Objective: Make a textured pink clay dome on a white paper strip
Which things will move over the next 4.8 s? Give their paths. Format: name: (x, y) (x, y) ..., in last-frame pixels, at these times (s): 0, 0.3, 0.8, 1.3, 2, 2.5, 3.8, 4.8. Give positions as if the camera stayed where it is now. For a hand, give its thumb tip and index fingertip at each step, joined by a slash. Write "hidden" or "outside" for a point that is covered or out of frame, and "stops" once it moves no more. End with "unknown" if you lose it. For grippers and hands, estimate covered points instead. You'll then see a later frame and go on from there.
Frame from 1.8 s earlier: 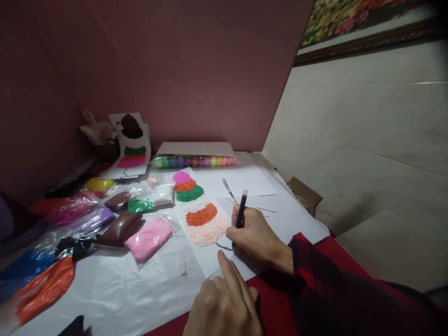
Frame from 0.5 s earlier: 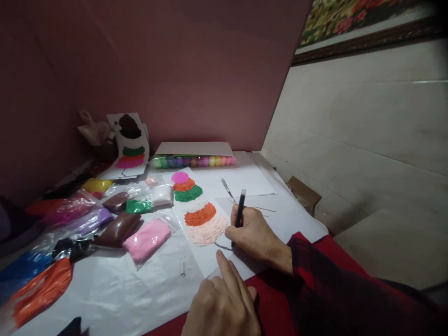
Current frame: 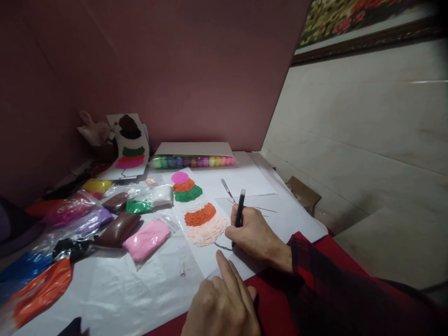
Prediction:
black marker pen: (239, 217) (239, 216) (238, 217) (239, 217) (239, 217) (239, 217) (239, 217) (250, 206)
left hand: (245, 278)/(234, 261) (246, 280)/(233, 260) (247, 280)/(233, 261) (247, 280)/(233, 261) (248, 280)/(233, 260) (247, 279)/(233, 261) (247, 280)/(233, 261) (241, 238)/(242, 260)
right hand: (232, 231)/(236, 230) (233, 231)/(236, 230) (232, 231)/(236, 230) (232, 231)/(237, 229) (233, 232)/(236, 231) (234, 231)/(237, 230) (233, 232)/(236, 231) (236, 211)/(242, 213)

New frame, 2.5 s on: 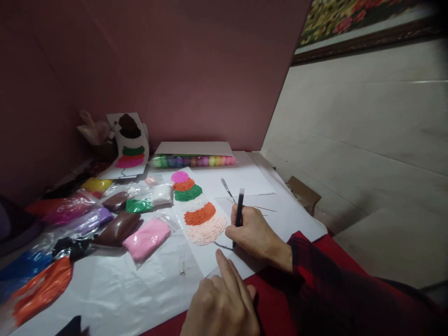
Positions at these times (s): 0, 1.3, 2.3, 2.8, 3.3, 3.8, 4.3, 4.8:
black marker pen: (239, 217) (238, 216) (250, 205) (254, 205) (253, 224) (256, 238) (242, 227) (233, 236)
clear plastic pen cap: hidden hidden hidden (190, 215) (173, 202) (162, 204) (160, 204) (174, 218)
left hand: (246, 278)/(232, 260) (247, 279)/(233, 260) (241, 237)/(242, 259) (166, 176)/(202, 179) (125, 169)/(176, 168) (104, 169)/(155, 164) (130, 174)/(170, 181) (130, 181)/(176, 179)
right hand: (234, 230)/(237, 229) (233, 231)/(236, 230) (236, 210)/(242, 212) (235, 209)/(244, 213) (224, 227)/(235, 237) (227, 227)/(221, 229) (227, 220)/(220, 216) (226, 243)/(206, 231)

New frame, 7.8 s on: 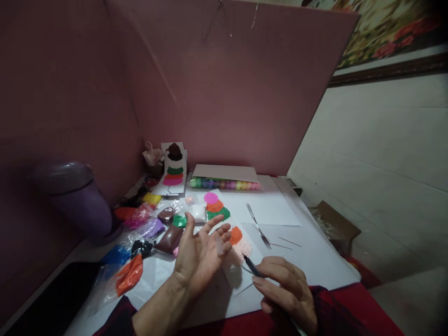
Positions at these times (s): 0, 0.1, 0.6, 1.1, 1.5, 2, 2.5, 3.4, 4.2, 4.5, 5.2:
black marker pen: (270, 289) (269, 290) (294, 236) (276, 232) (268, 237) (264, 243) stops
left hand: (195, 211)/(221, 215) (194, 212)/(218, 216) (222, 217)/(229, 227) (233, 259)/(230, 268) (236, 275)/(230, 281) (236, 275)/(231, 285) (232, 277)/(229, 284) stops
right hand: (266, 302)/(255, 282) (266, 301)/(256, 282) (285, 229)/(274, 229) (265, 227)/(265, 236) (254, 235)/(259, 245) (250, 243)/(258, 254) stops

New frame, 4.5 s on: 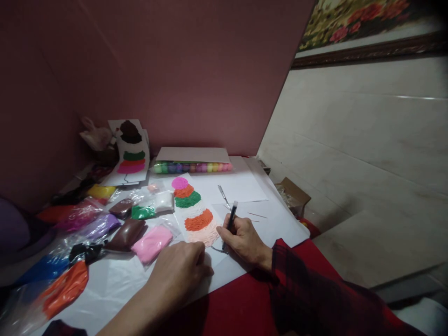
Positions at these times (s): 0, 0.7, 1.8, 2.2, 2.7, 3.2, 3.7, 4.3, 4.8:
black marker pen: (230, 224) (230, 224) (238, 213) (244, 208) stops
left hand: (202, 264)/(198, 270) (201, 264)/(198, 270) (201, 265)/(198, 269) (201, 266)/(197, 271) (199, 266)/(197, 270) (199, 269)/(198, 272) (197, 269)/(199, 271) (199, 268)/(200, 270) (194, 231)/(194, 238)
right hand: (219, 227)/(227, 236) (217, 227)/(224, 236) (226, 209)/(231, 219) (232, 204)/(231, 212) (229, 207)/(226, 213) (231, 205)/(227, 210) (235, 200)/(228, 206) (232, 200)/(223, 199) (236, 200)/(228, 200)

